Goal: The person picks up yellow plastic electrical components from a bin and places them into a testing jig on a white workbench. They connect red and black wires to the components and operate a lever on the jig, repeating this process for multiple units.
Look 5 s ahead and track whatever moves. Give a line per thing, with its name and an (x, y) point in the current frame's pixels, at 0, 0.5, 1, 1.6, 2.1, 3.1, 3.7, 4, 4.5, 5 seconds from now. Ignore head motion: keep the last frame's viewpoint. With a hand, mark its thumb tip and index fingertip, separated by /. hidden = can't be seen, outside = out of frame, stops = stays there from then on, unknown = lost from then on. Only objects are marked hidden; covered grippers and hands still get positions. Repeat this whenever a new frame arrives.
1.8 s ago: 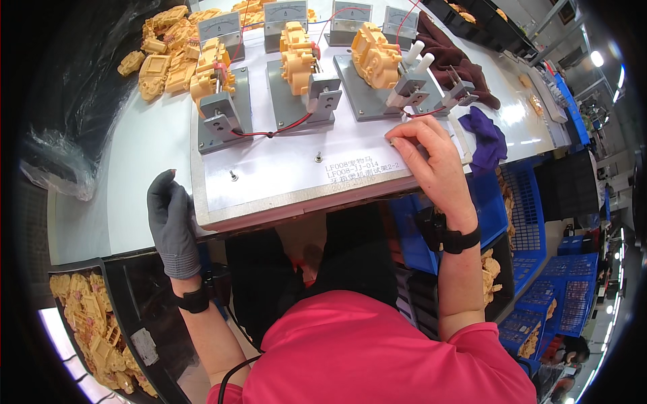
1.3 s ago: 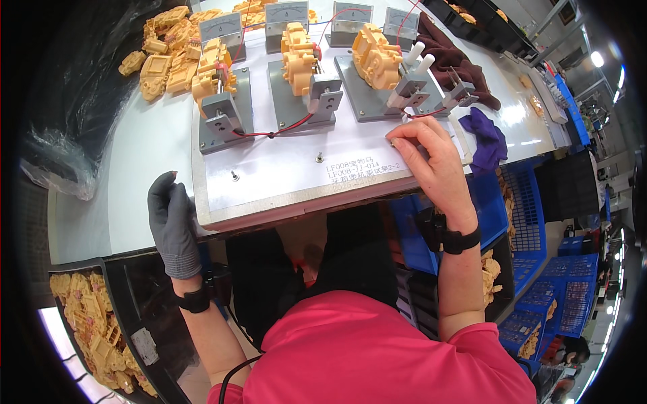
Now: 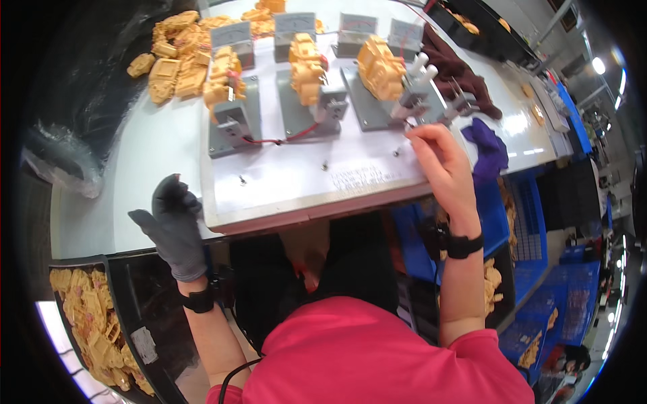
left hand: (130, 211)/(175, 177) (140, 212)/(141, 173) (218, 204)/(210, 169) (216, 202)/(208, 169) (219, 201)/(210, 168) (221, 202)/(213, 168) (250, 190)/(243, 172) (252, 185)/(248, 175) stops
right hand: (419, 142)/(415, 135) (440, 138)/(436, 139) (412, 157)/(409, 148) (407, 157)/(404, 150) (413, 153)/(411, 141) (337, 171)/(338, 163) stops

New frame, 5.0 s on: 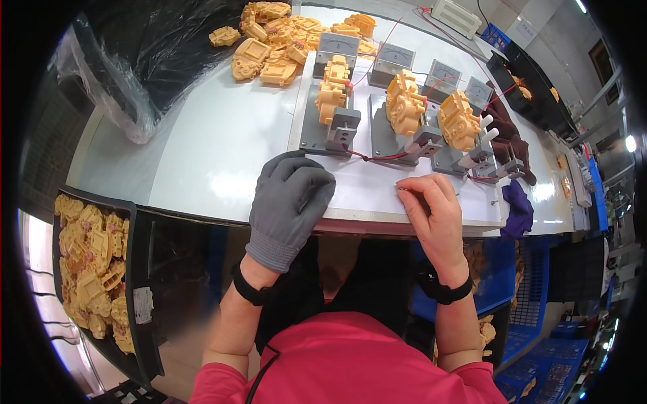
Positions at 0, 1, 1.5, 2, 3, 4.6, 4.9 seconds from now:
left hand: (324, 189)/(323, 179) (322, 187)/(321, 177) (321, 188)/(319, 178) (308, 204)/(307, 188) (305, 209)/(305, 191) (310, 202)/(309, 189) (310, 198)/(310, 186)
right hand: (404, 195)/(407, 188) (404, 196)/(407, 189) (418, 201)/(420, 188) (358, 193)/(365, 157) (343, 207)/(358, 157) (348, 198)/(361, 142) (349, 197)/(362, 142)

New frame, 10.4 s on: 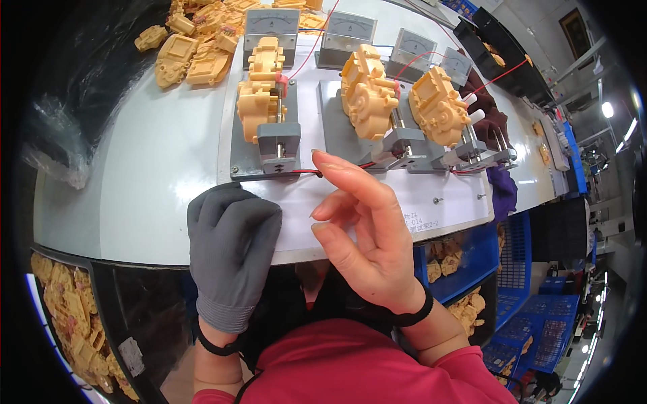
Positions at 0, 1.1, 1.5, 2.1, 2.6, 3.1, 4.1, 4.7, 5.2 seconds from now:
gray metal clamp plunger: (279, 163) (279, 163) (279, 163) (279, 163) (279, 163) (295, 164) (273, 165) stops
left hand: (270, 223)/(266, 210) (274, 222)/(272, 209) (276, 220)/(272, 207) (276, 224)/(272, 210) (192, 127)/(194, 92) (294, 73)/(288, 51) (54, 222)/(37, 196) (230, 205)/(222, 156) (219, 207)/(217, 168)
right hand: (319, 232)/(327, 167) (320, 227)/(330, 170) (319, 225)/(329, 168) (312, 220)/(320, 160) (288, 206)/(298, 138) (289, 194)/(292, 154) (392, 215)/(398, 191) (368, 211)/(375, 207) (367, 215)/(371, 207)

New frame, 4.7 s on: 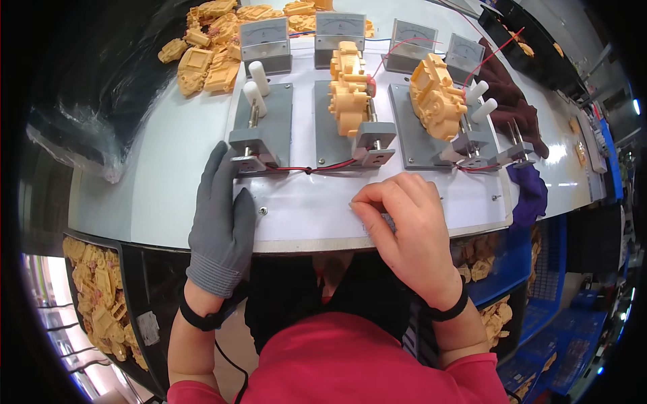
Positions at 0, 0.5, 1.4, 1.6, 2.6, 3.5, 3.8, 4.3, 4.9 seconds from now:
gray metal clamp plunger: (378, 157) (378, 157) (378, 157) (365, 159) (371, 156) stops
left hand: (237, 197)/(230, 155) (228, 199)/(229, 165) (222, 145)/(216, 80) (390, 80)/(362, 45) (72, 245)/(66, 240) (235, 200)/(225, 158) (233, 201)/(224, 160) (235, 197)/(223, 156) (301, 83)/outside
right hand: (362, 207)/(369, 203) (360, 211)/(362, 203) (366, 198)/(391, 148) (358, 189)/(368, 148) (404, 172)/(424, 119) (438, 201)/(442, 194) (437, 201)/(440, 193) (435, 203)/(441, 196) (468, 176)/(476, 147)

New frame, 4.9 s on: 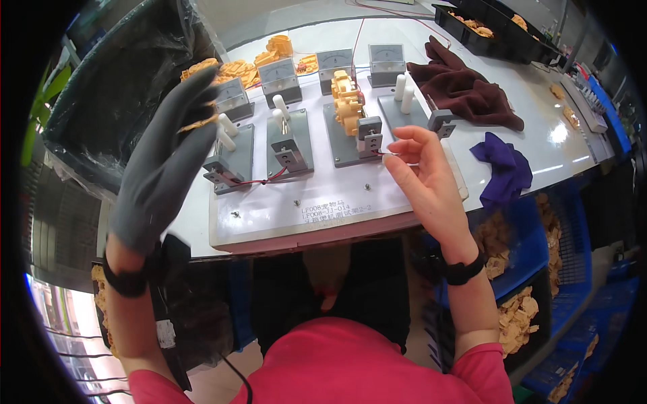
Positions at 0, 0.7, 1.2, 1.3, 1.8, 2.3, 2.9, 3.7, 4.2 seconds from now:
yellow plastic gearbox: (347, 102) (126, 242) (95, 278) hidden hidden hidden hidden hidden hidden
yellow plastic gearbox: (190, 123) (190, 123) (190, 123) (190, 123) (190, 123) (176, 126) (167, 180) (197, 136) (202, 130)
gray metal clamp plunger: (216, 179) (216, 179) (216, 179) (216, 179) (216, 179) (216, 179) (216, 179) (219, 193) (217, 194)
left hand: (209, 128)/(213, 73) (371, 90)/(359, 75) (87, 276)/(79, 273) (93, 295)/(87, 296) (183, 132)/(173, 126) (177, 131)/(181, 127) (158, 195)/(176, 176) (185, 149)/(184, 127) (190, 142)/(190, 120)
right hand: (388, 160)/(396, 133) (370, 156)/(376, 137) (406, 142)/(406, 117) (412, 144)/(413, 118) (422, 157)/(424, 127) (420, 158)/(425, 130) (248, 173)/(254, 147) (223, 207)/(226, 186) (218, 209)/(224, 186)

